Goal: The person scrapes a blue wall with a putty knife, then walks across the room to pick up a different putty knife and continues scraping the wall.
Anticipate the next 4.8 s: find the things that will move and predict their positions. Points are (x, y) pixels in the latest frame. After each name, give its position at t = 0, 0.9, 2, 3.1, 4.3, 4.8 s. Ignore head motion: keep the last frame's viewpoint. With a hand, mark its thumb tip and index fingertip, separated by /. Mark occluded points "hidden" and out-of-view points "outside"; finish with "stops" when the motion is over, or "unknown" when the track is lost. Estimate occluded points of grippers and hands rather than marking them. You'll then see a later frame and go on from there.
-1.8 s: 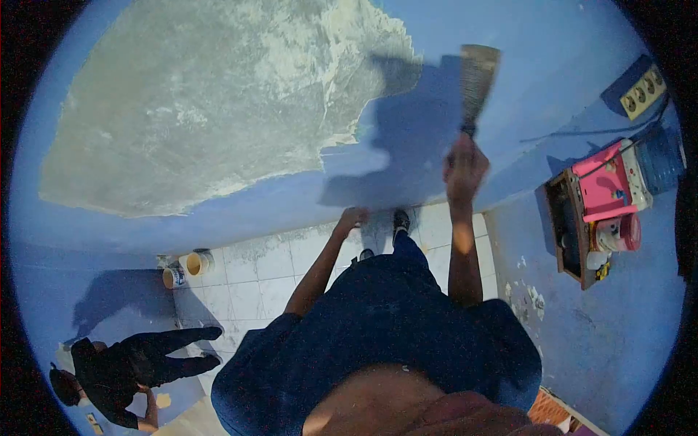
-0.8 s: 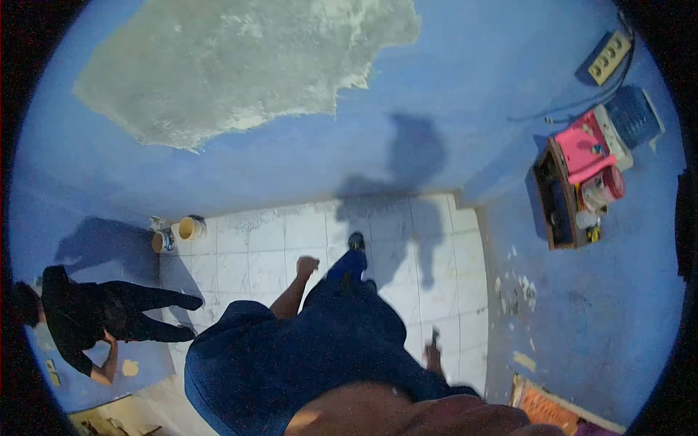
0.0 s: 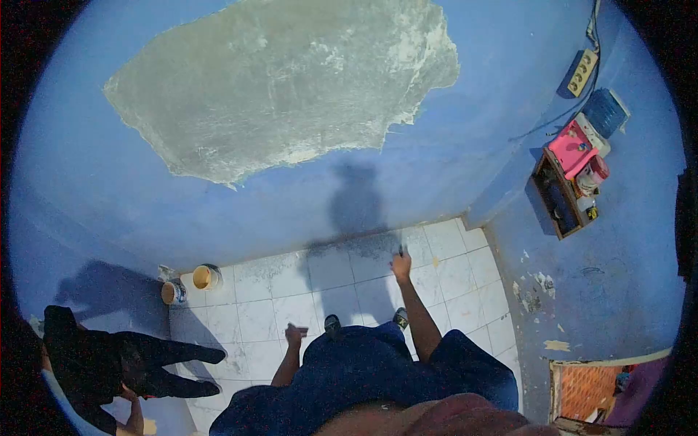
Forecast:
metal putty knife with black handle: (401, 253) hidden (456, 89) (456, 88) (455, 86) (456, 95)
left hand: (295, 320)/(305, 326) (310, 286)/(313, 293) (448, 84)/(465, 94) (457, 70)/(467, 82) (458, 67)/(467, 79) (460, 74)/(468, 85)
right hand: (395, 255)/(398, 249) (403, 356)/(404, 358) (456, 101)/(460, 97) (458, 105)/(454, 111) (461, 101)/(455, 113) (463, 108)/(459, 119)

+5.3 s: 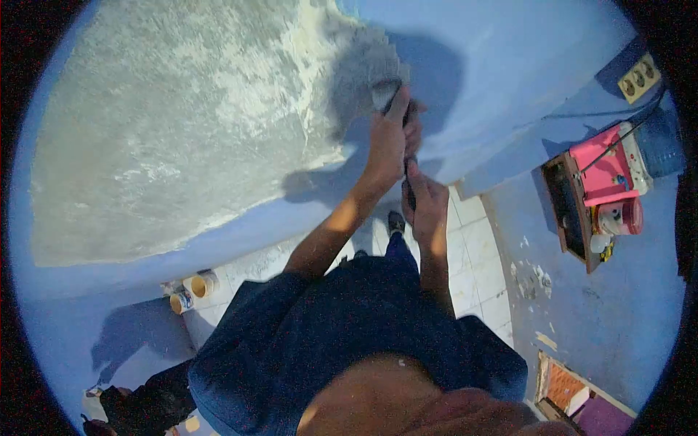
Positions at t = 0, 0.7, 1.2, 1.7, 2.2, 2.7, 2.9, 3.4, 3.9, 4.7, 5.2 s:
metal putty knife with black handle: (400, 138) (404, 129) (409, 111) (407, 122) (404, 118) (401, 122) (403, 139) (400, 132) (403, 131) (405, 138) (405, 142)
right hand: (413, 164)/(407, 194) (414, 162)/(409, 195) (417, 151)/(409, 185) (419, 154)/(415, 189) (415, 149)/(409, 184) (414, 157)/(410, 191) (417, 159)/(410, 192) (413, 155)/(405, 186) (418, 150)/(408, 182) (421, 163)/(412, 187) (418, 164)/(412, 189)

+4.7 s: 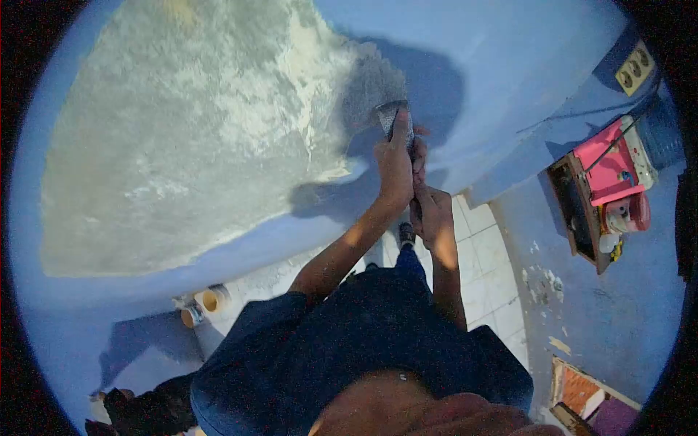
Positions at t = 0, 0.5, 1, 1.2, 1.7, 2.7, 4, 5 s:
metal putty knife with black handle: (406, 150) (406, 154) (413, 135) (407, 154) (406, 163) (390, 166) (400, 160) (404, 158)
left hand: (408, 108)/(429, 131) (407, 106)/(426, 135) (411, 95)/(429, 124) (403, 112)/(421, 142) (402, 123)/(418, 153) (398, 125)/(404, 154) (401, 121)/(410, 132) (401, 116)/(420, 138)
right hand: (423, 174)/(415, 199) (420, 176)/(416, 201) (423, 169)/(420, 199) (416, 182)/(416, 207) (415, 184)/(414, 210) (397, 185)/(385, 210) (406, 176)/(397, 202) (415, 177)/(410, 205)

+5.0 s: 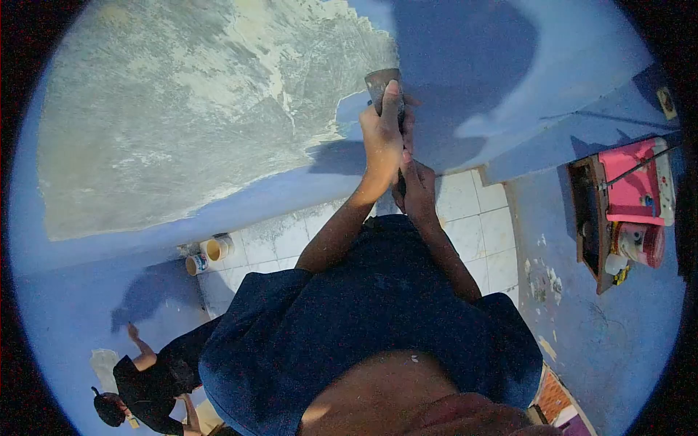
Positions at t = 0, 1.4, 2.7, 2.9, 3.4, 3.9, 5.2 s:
metal putty knife with black handle: (394, 131) (396, 133) (375, 129) (372, 132) (378, 131) (384, 136) (391, 132)
left hand: (390, 83)/(414, 110) (393, 86)/(415, 110) (389, 92)/(392, 115) (388, 96)/(390, 117) (392, 88)/(399, 114) (390, 90)/(407, 114) (397, 84)/(414, 110)
right hand: (406, 153)/(397, 183) (406, 154)/(402, 186) (357, 167)/(352, 176) (348, 173)/(350, 176) (371, 164)/(368, 171) (391, 156)/(380, 184) (401, 153)/(393, 185)

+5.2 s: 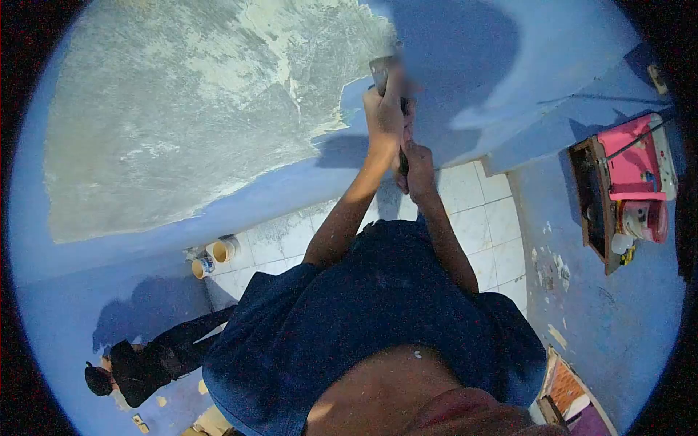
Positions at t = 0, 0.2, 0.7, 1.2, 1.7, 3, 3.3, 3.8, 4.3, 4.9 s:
metal putty knife with black handle: (395, 114) (391, 119) (382, 118) (384, 112) (413, 105) (379, 114) (408, 88) (386, 113) (377, 116) (421, 98)
left hand: (398, 67)/(415, 92) (395, 72)/(412, 98) (393, 75)/(403, 101) (396, 71)/(406, 98) (409, 63)/(430, 86) (388, 74)/(396, 101) (409, 48)/(429, 77) (391, 74)/(403, 103) (391, 75)/(393, 103) (407, 63)/(434, 87)
right hand: (405, 135)/(399, 167) (403, 138)/(396, 177) (392, 137)/(378, 175) (370, 155)/(374, 148) (424, 127)/(424, 157) (360, 153)/(362, 133) (392, 137)/(404, 120) (383, 150)/(370, 158) (379, 136)/(358, 164) (435, 126)/(433, 155)

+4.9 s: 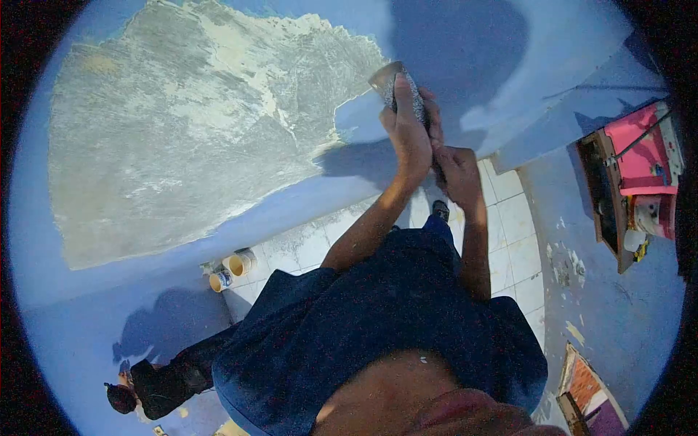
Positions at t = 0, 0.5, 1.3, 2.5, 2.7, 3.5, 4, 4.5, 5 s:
metal putty knife with black handle: (414, 114) (381, 146) (371, 140) (391, 125) (391, 130) (405, 121) (406, 116) (402, 121) (410, 128)
left hand: (395, 81)/(427, 103) (383, 97)/(397, 123) (384, 96)/(388, 120) (393, 86)/(413, 108) (384, 82)/(410, 108) (388, 80)/(419, 104) (388, 71)/(415, 106) (388, 68)/(412, 107) (390, 86)/(425, 108)
right hand: (432, 142)/(433, 171) (389, 162)/(369, 189) (380, 162)/(350, 162) (402, 149)/(392, 172) (400, 149)/(391, 181) (423, 147)/(424, 174) (424, 142)/(428, 168) (419, 143)/(421, 173) (426, 151)/(428, 183)

